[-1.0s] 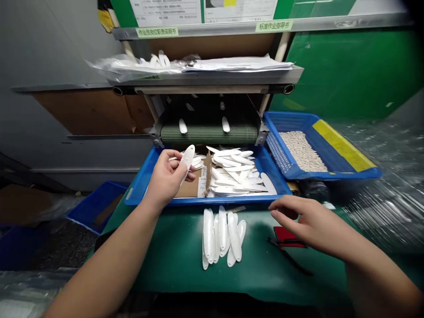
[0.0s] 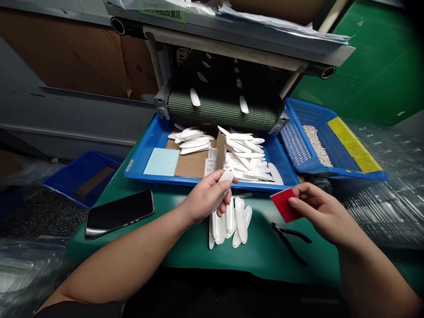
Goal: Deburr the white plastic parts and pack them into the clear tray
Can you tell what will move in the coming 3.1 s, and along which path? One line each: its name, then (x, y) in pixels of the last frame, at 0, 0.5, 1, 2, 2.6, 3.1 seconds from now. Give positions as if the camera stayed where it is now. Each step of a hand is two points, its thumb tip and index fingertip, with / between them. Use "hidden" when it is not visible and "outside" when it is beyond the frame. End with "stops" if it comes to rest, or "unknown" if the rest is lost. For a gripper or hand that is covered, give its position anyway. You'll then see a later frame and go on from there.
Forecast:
red and gray sanding pad: (287, 205) (293, 214) (299, 214) hidden hidden hidden
white oblong plastic part: (223, 186) (189, 154) (191, 161) (191, 161) hidden hidden
bunch of white plastic parts: (230, 222) (230, 222) (230, 222) (159, 254) hidden hidden
left hand: (232, 179)/(236, 182) (197, 144)/(201, 145) (190, 147)/(180, 130) (167, 245)/(156, 217) unknown
right hand: (290, 199)/(291, 197) (297, 212)/(289, 205) (253, 230)/(251, 212) (164, 251)/(161, 220) outside outside

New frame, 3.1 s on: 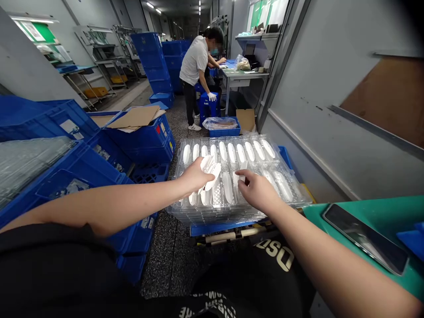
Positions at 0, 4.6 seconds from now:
bunch of white plastic parts: (209, 173) (264, 155)
left hand: (216, 176)/(207, 159) (274, 157)/(260, 158)
right hand: (240, 184)/(236, 175) outside

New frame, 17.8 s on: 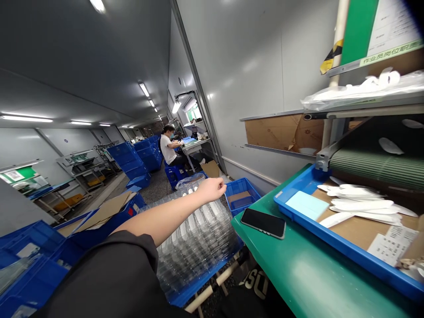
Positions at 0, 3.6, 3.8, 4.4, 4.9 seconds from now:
white oblong plastic part: (337, 219) (337, 219) (337, 219) (344, 205) outside
left hand: (225, 186)/(222, 190) (293, 216)/(274, 219) (328, 204)/(326, 205) (352, 211)/(339, 204) outside/(402, 230)

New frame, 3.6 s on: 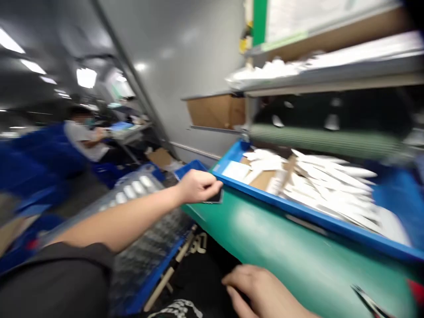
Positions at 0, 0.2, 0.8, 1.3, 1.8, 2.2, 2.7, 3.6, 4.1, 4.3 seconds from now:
red and gray sanding pad: (417, 293) (417, 293) (417, 293) outside (330, 206) (304, 199) (304, 199) (311, 211) (317, 227) (325, 223)
white oblong plastic part: (251, 177) (251, 177) (260, 169) (291, 181) (290, 203) (283, 197) (284, 202) (294, 234) (296, 237) (294, 238)
left hand: (224, 187)/(212, 194) (247, 170)/(247, 172) (264, 172)/(258, 169) (295, 181)/(281, 177) (300, 204)/(298, 209) (299, 203)/(297, 204) (303, 209)/(300, 212) (296, 234)/(302, 239) (291, 233)/(302, 234) (289, 233)/(302, 235)
right hand: (234, 301)/(222, 292) (250, 284)/(236, 275) outside outside (368, 220)/(327, 215) (325, 208)/(305, 209) (322, 215)/(321, 210) (317, 219)/(313, 215) (314, 222)/(308, 217) (319, 221)/(312, 217)

